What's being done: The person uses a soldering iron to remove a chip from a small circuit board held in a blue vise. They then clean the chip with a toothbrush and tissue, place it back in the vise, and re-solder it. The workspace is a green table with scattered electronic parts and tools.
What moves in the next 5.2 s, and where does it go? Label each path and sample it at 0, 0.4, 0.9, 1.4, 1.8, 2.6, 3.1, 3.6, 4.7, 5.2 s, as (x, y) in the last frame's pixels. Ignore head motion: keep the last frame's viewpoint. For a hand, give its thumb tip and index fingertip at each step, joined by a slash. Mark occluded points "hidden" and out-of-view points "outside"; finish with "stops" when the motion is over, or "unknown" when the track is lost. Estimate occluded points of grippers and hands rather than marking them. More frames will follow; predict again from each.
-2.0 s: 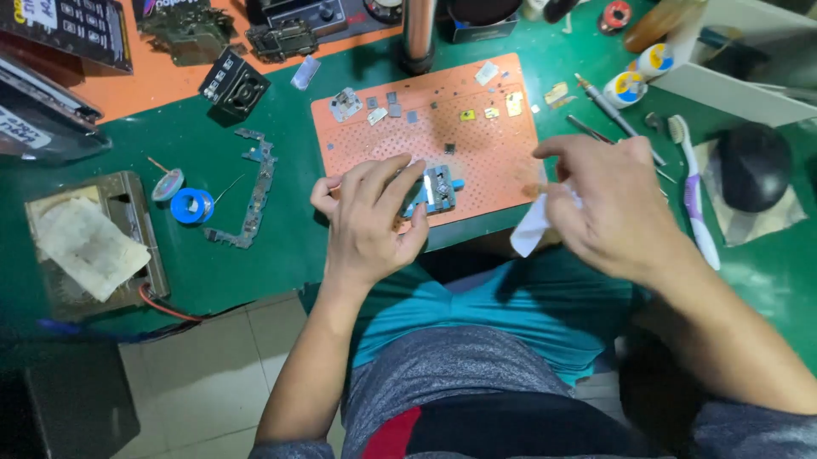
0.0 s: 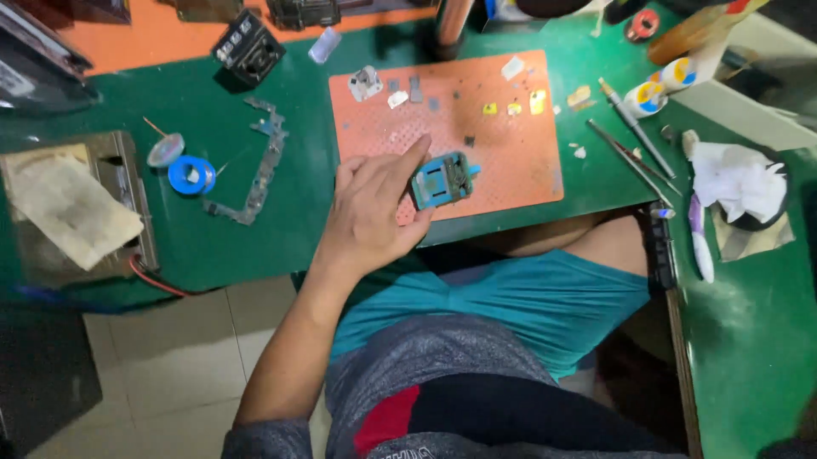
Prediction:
green and black soldering iron: hidden (526, 232) (530, 215) (524, 228) (532, 218) (515, 218) (515, 218) (514, 216) (510, 216) (535, 223)
left hand: (422, 207)/(422, 141) (423, 207)/(416, 145) (428, 199)/(417, 142) (439, 201)/(425, 147) (441, 203)/(424, 147) (438, 206)/(425, 149) (437, 207)/(425, 147) (437, 206)/(425, 146) (437, 206)/(426, 149) (452, 222)/(425, 151)
right hand: (719, 253)/(711, 207) (509, 228)/(505, 210) (521, 223)/(524, 207) (516, 240)/(520, 213) (520, 231)/(520, 216) (506, 229)/(507, 209) (505, 226)/(507, 208) (501, 225)/(505, 207) (498, 227)/(498, 210) (521, 233)/(525, 208)

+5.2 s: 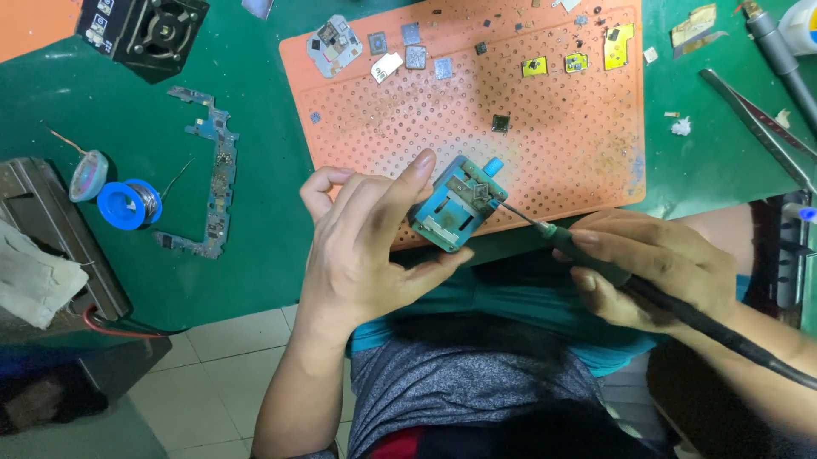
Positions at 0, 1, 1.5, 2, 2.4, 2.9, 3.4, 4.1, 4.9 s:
small blue vise: (458, 204) (468, 216) (470, 227) (472, 227) stops
green and black soldering iron: (600, 261) (583, 258) (596, 257) (592, 259) (593, 260) (589, 259) (593, 263) (616, 246) (608, 254)
left hand: (474, 250)/(428, 165) (450, 251)/(426, 170) (473, 261)/(429, 163) (483, 258)/(425, 161) stops
right hand: (575, 273)/(584, 238) (567, 268)/(570, 232) (588, 272)/(580, 231) (574, 269)/(571, 232) (574, 272)/(574, 236) (568, 271)/(571, 233) (572, 273)/(572, 243) (589, 256)/(585, 238) (584, 259)/(578, 234)

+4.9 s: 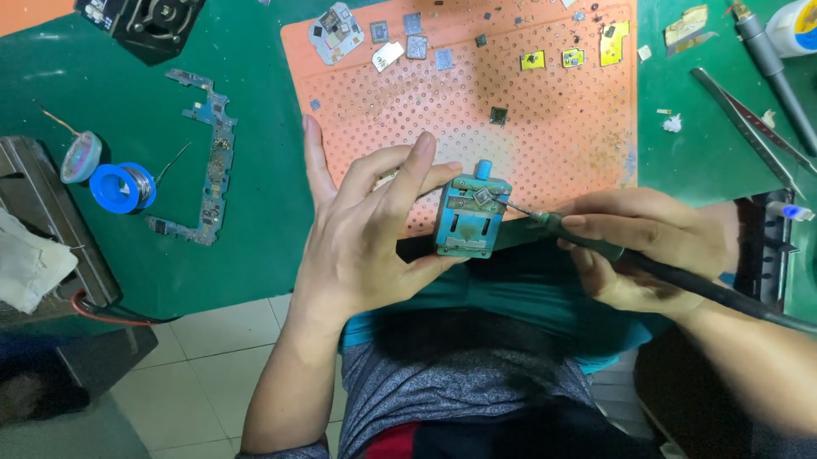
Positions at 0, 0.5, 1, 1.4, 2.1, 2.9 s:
green and black soldering iron: (600, 244) (598, 245) (569, 267) (560, 268) (599, 242) (596, 246)
left hand: (479, 246)/(424, 152) (482, 253)/(424, 150) (491, 279)/(429, 162) (492, 284)/(433, 162) (478, 261)/(426, 158) (477, 262)/(427, 161)
right hand: (577, 249)/(571, 225) (571, 247)/(567, 225) (542, 274)/(550, 238) (538, 277)/(543, 242) (574, 251)/(573, 224) (570, 251)/(567, 226)

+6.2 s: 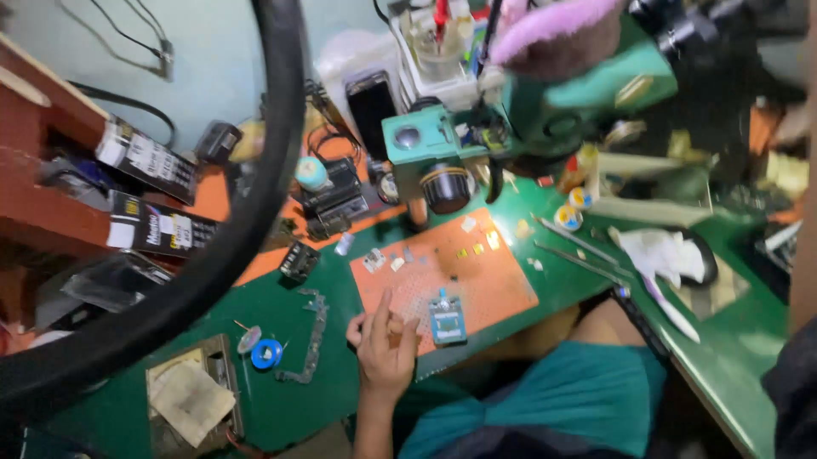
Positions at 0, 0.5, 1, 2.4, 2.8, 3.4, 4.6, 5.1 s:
purple and white toothbrush: (652, 286) (652, 286) (683, 293) hidden hidden (483, 342) (481, 339) (493, 341)
left hand: (416, 325)/(393, 296) (488, 351)/(424, 295) (459, 338)/(409, 293) (450, 340)/(398, 308) (454, 342)/(399, 309) (457, 346)/(395, 316) (458, 345)/(396, 311) (457, 347)/(396, 308)

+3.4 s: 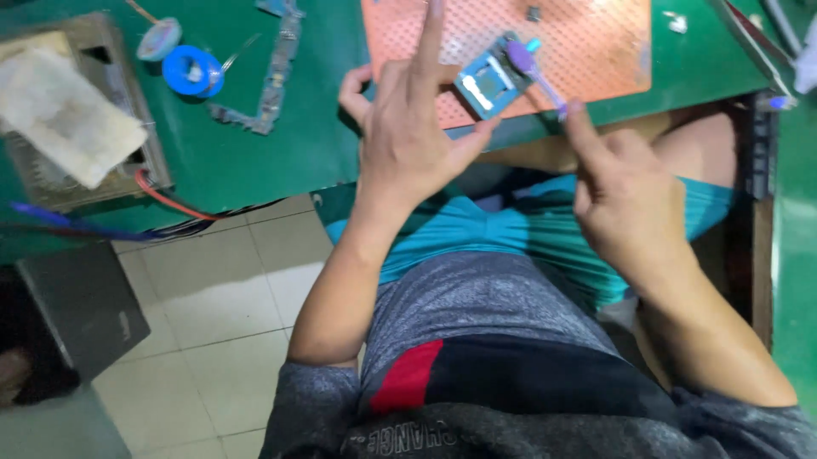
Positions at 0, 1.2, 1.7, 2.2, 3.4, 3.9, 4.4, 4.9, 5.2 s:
crumpled white tissue: (809, 59) (809, 59) (809, 59) (809, 59) (809, 59) (809, 59) (809, 59) (815, 84) (568, 52)
purple and white toothbrush: (564, 112) (561, 110) (572, 124) (567, 125) (557, 115) (727, 105) outside outside outside
left hand: (498, 116)/(428, 23) (500, 116)/(428, 16) (500, 119)/(429, 11) (500, 114)/(435, 3) (500, 110)/(431, 3) (499, 111)/(434, 0) (496, 107)/outside (492, 109)/outside (492, 110)/(441, 3)
right hand: (591, 171)/(572, 108) (576, 176)/(568, 104) (590, 182)/(577, 111) (590, 182)/(572, 112) (592, 179)/(573, 110) (741, 156)/(752, 96) outside outside (619, 62)/(608, 19)

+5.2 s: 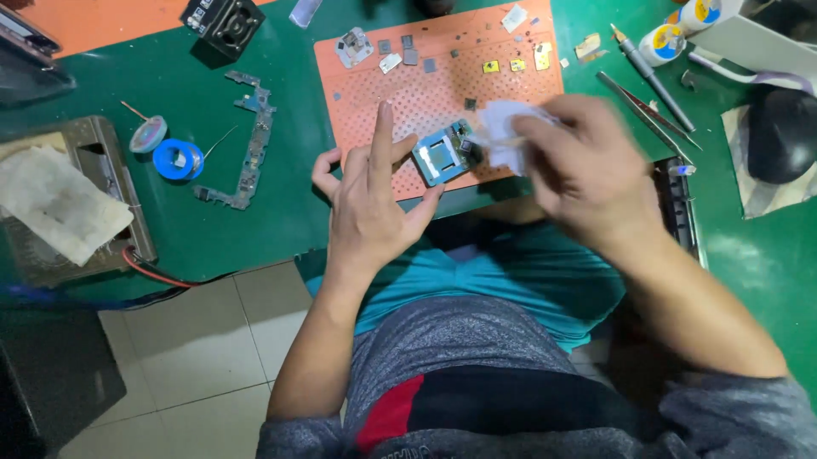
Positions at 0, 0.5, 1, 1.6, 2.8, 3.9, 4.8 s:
crumpled white tissue: (507, 133) (469, 131) (461, 140) (524, 133) (476, 160) (485, 164) (517, 167)
right hand: (538, 151)/(523, 120) (471, 149)/(458, 136) (478, 148)/(469, 134) (525, 147)/(525, 136) (486, 168)/(474, 144) (480, 173)/(474, 138) (499, 158)/(503, 138)

